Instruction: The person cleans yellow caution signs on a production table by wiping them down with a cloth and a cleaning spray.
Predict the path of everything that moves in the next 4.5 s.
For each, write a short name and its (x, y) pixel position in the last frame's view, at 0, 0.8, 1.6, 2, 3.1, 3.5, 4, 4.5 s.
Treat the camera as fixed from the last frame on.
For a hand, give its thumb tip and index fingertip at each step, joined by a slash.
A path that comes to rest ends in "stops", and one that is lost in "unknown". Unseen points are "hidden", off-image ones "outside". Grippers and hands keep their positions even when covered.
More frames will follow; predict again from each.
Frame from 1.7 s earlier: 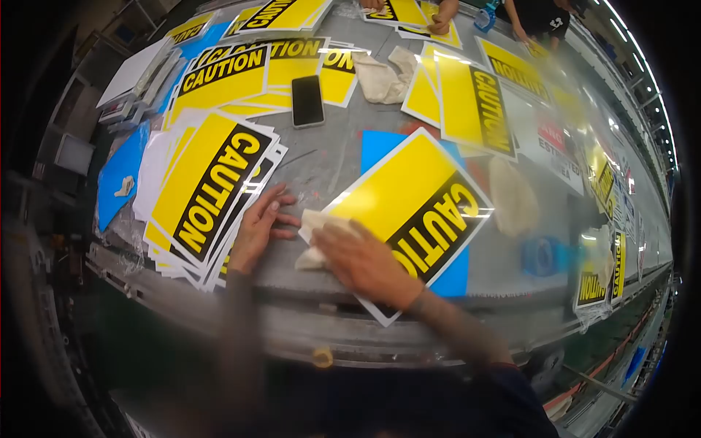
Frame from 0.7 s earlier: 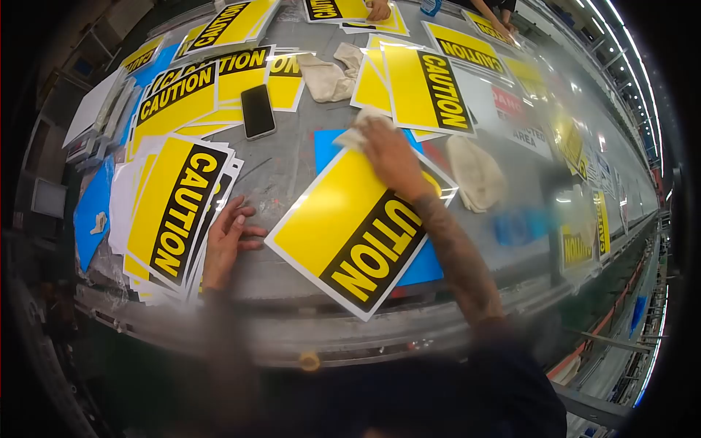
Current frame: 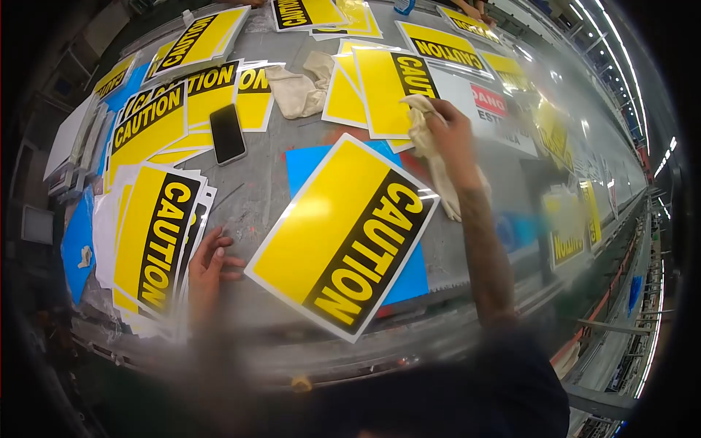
cream wiping cloth: (427, 134) (346, 172) (362, 234) (389, 195) (259, 268) (281, 238) (327, 266) (398, 228)
left hand: (221, 245)/(221, 227) (226, 247)/(225, 230) (233, 258)/(235, 239) (239, 254)/(243, 238) (239, 242)/(244, 229) (239, 241)/(244, 230) (237, 247)/(244, 237) (270, 300)/(258, 247)
right hand: (429, 115)/(422, 106) (322, 204)/(322, 168) (336, 271)/(338, 235) (372, 213)/(389, 175) (264, 297)/(253, 257) (284, 265)/(280, 229) (338, 293)/(321, 257) (394, 249)/(390, 209)

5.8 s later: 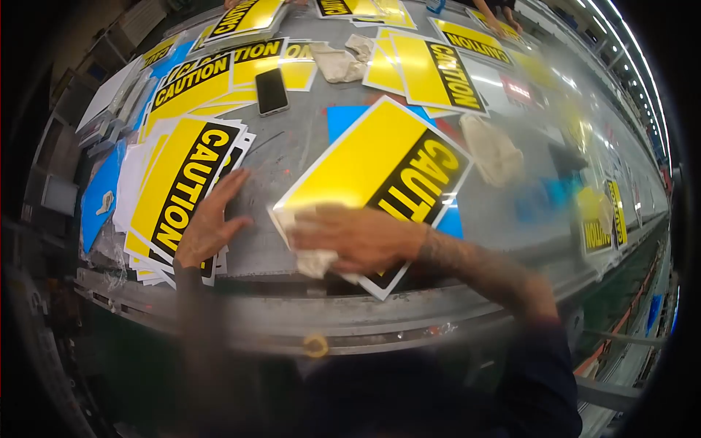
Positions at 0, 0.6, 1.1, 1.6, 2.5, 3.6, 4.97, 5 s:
cream wiping cloth: (310, 241) (399, 127) (413, 136) (405, 137) (411, 138) (422, 151) (420, 141) (420, 140)
yellow caution sign: (376, 188) (372, 190) (378, 187) (388, 182) (367, 177) stops
left hand: (246, 225)/(244, 170) (379, 309)/(400, 285) (388, 301)/(408, 277) (375, 238)/(379, 219) (300, 193)/(299, 180) (300, 193)/(290, 185) stops
right hand: (330, 264)/(297, 238) (404, 145)/(399, 120) (421, 160)/(422, 130) (422, 159)/(426, 128) stops

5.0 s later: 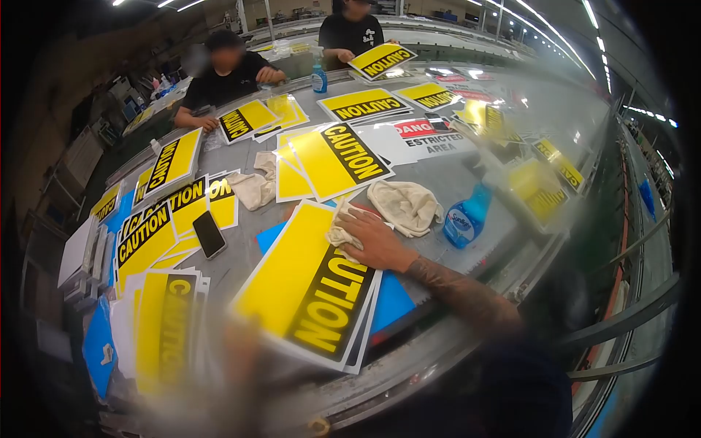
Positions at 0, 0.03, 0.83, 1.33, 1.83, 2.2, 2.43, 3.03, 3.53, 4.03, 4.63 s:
cream wiping cloth: (345, 227) (345, 226) (358, 230) (347, 243) (349, 226) (293, 312) (284, 303) (314, 213) (379, 189) (367, 203) (303, 299)
yellow caution sign: (307, 279) (307, 279) (310, 278) (308, 283) (305, 291) (310, 291) (310, 289) (306, 297) (309, 290) (307, 283) (307, 283)
right hand: (344, 248)/(339, 223) (344, 248)/(339, 223) (329, 174)/(349, 148) (338, 271)/(335, 239) (340, 253)/(330, 227) (304, 325)/(276, 305) (285, 329)/(260, 308) (302, 236)/(293, 221) (363, 200)/(358, 189) (363, 217)/(358, 205) (308, 327)/(284, 300)

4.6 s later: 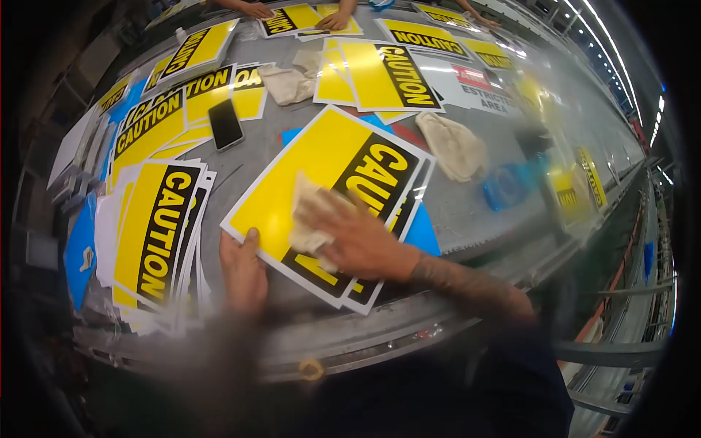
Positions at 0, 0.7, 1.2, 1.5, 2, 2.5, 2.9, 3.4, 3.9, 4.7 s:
cream wiping cloth: (314, 217) (345, 207) (312, 232) (309, 186) (292, 163) (367, 127) (385, 132) (372, 148) (322, 249) (337, 265)
yellow caution sign: (326, 199) (325, 202) (327, 202) (327, 202) (331, 203) (308, 216) (160, 234) stops
left hand: (255, 230)/(245, 212) (255, 229)/(246, 213) (255, 231)/(245, 213) (249, 227)/(247, 211) (261, 230)/(254, 213) (225, 240)/(217, 220) (111, 277)/(100, 271) (257, 267)/(238, 223) (271, 267)/(257, 222) (267, 254)/(254, 225)
right hand: (322, 250)/(301, 214) (351, 240)/(339, 198) (326, 272)/(301, 233) (314, 223)/(297, 189) (294, 188)/(281, 155) (362, 141)/(357, 118) (376, 145)/(369, 122) (374, 173)/(364, 145) (339, 281)/(315, 246) (359, 276)/(329, 246)

